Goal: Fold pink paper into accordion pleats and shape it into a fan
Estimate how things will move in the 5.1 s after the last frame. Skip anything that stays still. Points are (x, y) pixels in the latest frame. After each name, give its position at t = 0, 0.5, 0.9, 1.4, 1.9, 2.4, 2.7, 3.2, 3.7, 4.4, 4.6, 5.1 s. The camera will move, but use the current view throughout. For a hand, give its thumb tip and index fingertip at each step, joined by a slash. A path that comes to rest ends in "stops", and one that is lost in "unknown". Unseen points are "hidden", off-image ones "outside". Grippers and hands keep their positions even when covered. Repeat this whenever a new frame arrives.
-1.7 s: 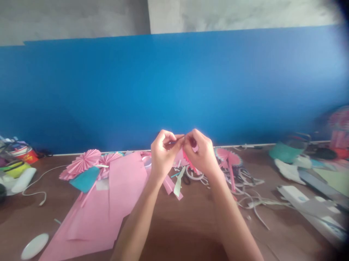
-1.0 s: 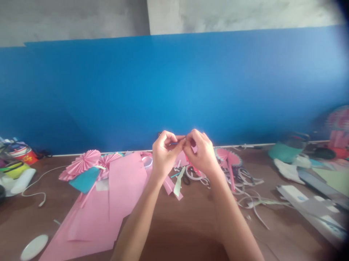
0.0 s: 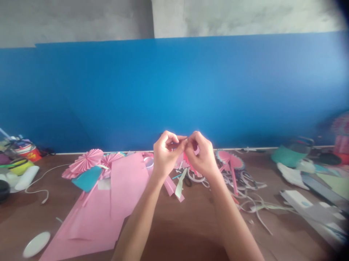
folded pink pleated paper strip: (189, 157) (188, 155) (189, 157) (189, 156) (192, 153) (193, 150) (193, 148) (193, 149) (191, 151) (189, 156) (191, 155) (191, 159)
left hand: (188, 142)/(177, 144) (185, 140)/(175, 143) (189, 142)/(178, 146) (186, 141)/(178, 142) (187, 142)/(177, 140) (182, 138)/(172, 139) (180, 137)/(171, 139) (186, 139)/(176, 140) (183, 137)/(172, 139) (186, 139)/(175, 138) stops

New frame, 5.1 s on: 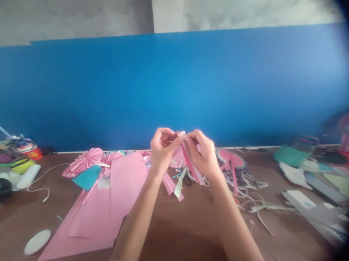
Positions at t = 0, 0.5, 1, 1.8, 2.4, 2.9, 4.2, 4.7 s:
folded pink pleated paper strip: (190, 159) (188, 156) (187, 158) (184, 162) (183, 157) (177, 147) (177, 144) (180, 142)
left hand: (183, 137)/(171, 136) (183, 138)/(173, 135) (183, 138)/(175, 135) (179, 137)/(171, 137) (181, 136)/(177, 132) (182, 138)/(183, 138) (184, 142)/(186, 137) (186, 142)/(188, 136)
right hand: (188, 139)/(186, 144) (188, 141)/(187, 142) (186, 141)/(186, 141) (180, 143)/(183, 140) (181, 141)/(183, 147) (185, 140)/(184, 142) (189, 137)/(188, 140) (191, 135)/(192, 132)

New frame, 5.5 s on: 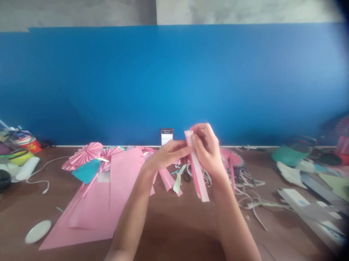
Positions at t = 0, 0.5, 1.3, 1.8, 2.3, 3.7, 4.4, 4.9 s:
folded pink pleated paper strip: (196, 166) (189, 141) (205, 134) (204, 134) (207, 133) (177, 144) stops
left hand: (193, 149)/(194, 155) (185, 135)/(183, 134) (185, 132)/(188, 142) (188, 133)/(185, 147) (187, 133)/(187, 144) (180, 131)/(184, 133) (184, 136)/(187, 138) (185, 138)/(187, 140)
right hand: (195, 135)/(192, 132) (188, 144)/(184, 136) (187, 137)/(183, 132) (190, 136)/(188, 135) (189, 136)/(186, 133) (184, 138)/(185, 134) (188, 142)/(190, 150) (186, 142)/(186, 148)

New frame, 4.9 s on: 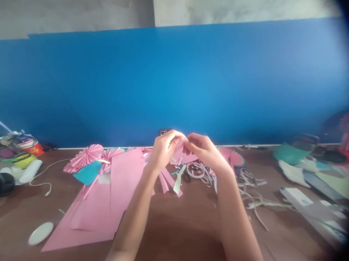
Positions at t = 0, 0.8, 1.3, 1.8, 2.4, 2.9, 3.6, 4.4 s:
left hand: (183, 138)/(185, 140) (184, 139)/(186, 137) (184, 140)/(184, 139) (181, 141)/(181, 143) (179, 143)/(179, 145) (179, 142)/(179, 145) (184, 141)/(185, 138) (181, 140)/(179, 140)
right hand: (184, 142)/(185, 148) (190, 132)/(193, 143) (185, 137)/(190, 144) (184, 143)/(188, 148) (182, 144)/(187, 149) (182, 142)/(185, 148) (188, 135)/(189, 145) (182, 140)/(184, 147)

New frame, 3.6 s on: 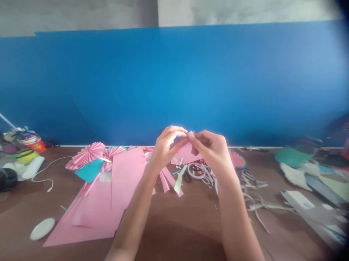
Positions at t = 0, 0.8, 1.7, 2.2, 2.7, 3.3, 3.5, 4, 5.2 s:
left hand: (187, 141)/(187, 138) (183, 140)/(182, 141) (184, 141)/(182, 143) (183, 137)/(184, 140) (186, 138)/(187, 136) (185, 137)/(183, 140) (185, 138)/(183, 143) (184, 137)/(181, 132) (188, 138)/(185, 141)
right hand: (190, 136)/(191, 145) (184, 140)/(186, 147) (186, 142)/(187, 147) (189, 136)/(188, 143) (189, 134)/(189, 142) (186, 137)/(188, 145) (186, 138)/(187, 144) (192, 133)/(192, 141) (187, 136)/(188, 145)

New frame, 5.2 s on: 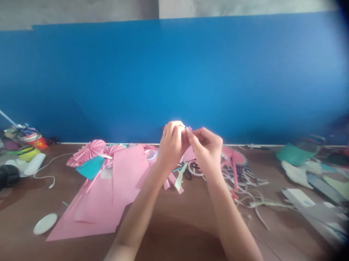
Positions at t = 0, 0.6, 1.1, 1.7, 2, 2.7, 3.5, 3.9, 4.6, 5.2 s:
folded pink pleated paper strip: (177, 149) (177, 148) (183, 147) (185, 150) (185, 151) (187, 152) (190, 152) (191, 155) stops
left hand: (190, 135)/(187, 138) (185, 136)/(185, 140) (194, 134)/(190, 134) (193, 135)/(190, 135) (192, 135)/(189, 135) (192, 136)/(195, 130) (190, 137)/(195, 132) (190, 136)/(191, 134) (188, 137)/(193, 134) (187, 140)/(192, 140)
right hand: (189, 133)/(190, 142) (191, 133)/(192, 142) (196, 129)/(199, 141) (194, 130)/(194, 139) (194, 130)/(193, 139) (197, 130)/(196, 138) (195, 131)/(195, 138) (193, 133)/(193, 139) (194, 133)/(196, 143) (195, 135)/(196, 144)

